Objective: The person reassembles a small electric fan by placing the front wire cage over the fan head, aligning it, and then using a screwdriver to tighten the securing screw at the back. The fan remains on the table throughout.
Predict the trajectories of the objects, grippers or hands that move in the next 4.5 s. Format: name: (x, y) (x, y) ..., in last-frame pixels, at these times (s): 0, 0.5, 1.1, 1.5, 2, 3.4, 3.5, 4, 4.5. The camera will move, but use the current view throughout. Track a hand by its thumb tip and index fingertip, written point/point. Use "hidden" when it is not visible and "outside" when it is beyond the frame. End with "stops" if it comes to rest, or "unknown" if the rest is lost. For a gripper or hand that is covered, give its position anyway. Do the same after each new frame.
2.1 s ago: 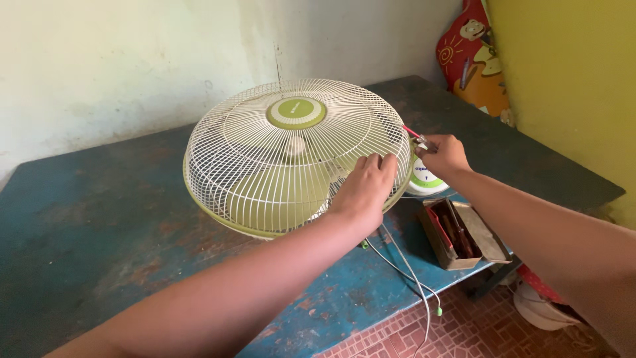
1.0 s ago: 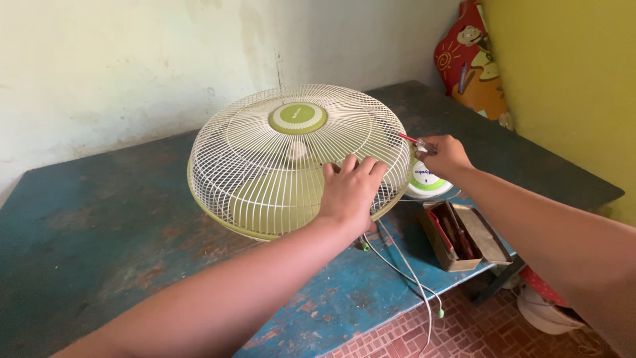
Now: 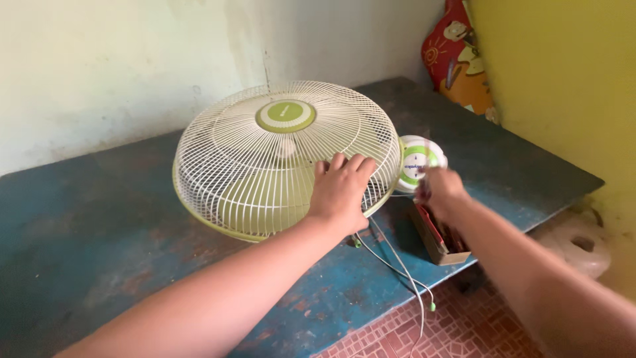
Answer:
red screwdriver with clear handle: (426, 167) (405, 171) (408, 173) stops
right hand: (423, 166)/(416, 169) (403, 178)/(399, 180) (408, 181)/(401, 186) (409, 184)/(401, 189) (406, 184)/(400, 189) (402, 183)/(407, 182) (407, 183)/(409, 181) (424, 176)/(413, 174) (416, 177)/(408, 182)

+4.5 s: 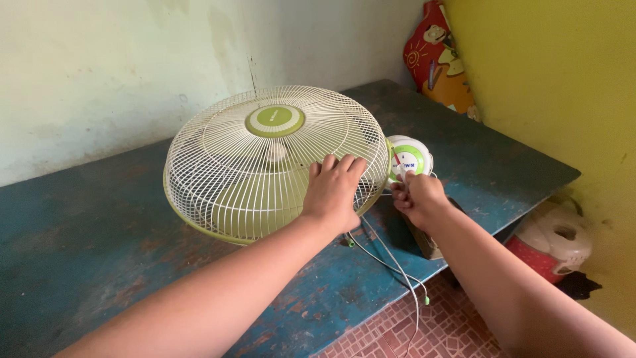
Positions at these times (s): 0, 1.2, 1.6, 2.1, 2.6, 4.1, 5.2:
red screwdriver with clear handle: (401, 170) (404, 175) (407, 173) (421, 153) (428, 140) (432, 202) (424, 220)
left hand: (346, 215)/(359, 168) (356, 225)/(354, 163) (370, 214)/(356, 171) (371, 200)/(351, 158) (239, 148)/(258, 125) (294, 227)/(333, 212) (250, 210)/(291, 189)
right hand: (407, 173)/(400, 178) (412, 178)/(407, 178) (415, 178)/(407, 178) (415, 162)/(414, 171) (431, 135)/(403, 134) (449, 217)/(443, 211) (440, 190)/(434, 181)

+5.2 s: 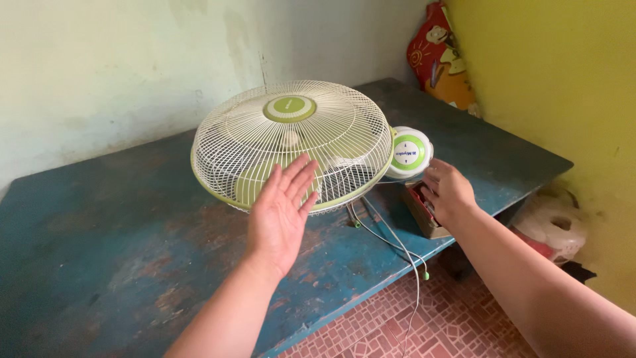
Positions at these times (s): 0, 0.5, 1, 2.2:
left hand: (275, 165)/(306, 154) (188, 198)/(224, 169) (123, 262)/(179, 217) (236, 197)/(247, 170)
right hand: (436, 167)/(431, 161) (436, 152)/(412, 143) (419, 181)/(386, 174) (458, 170)/(421, 161)

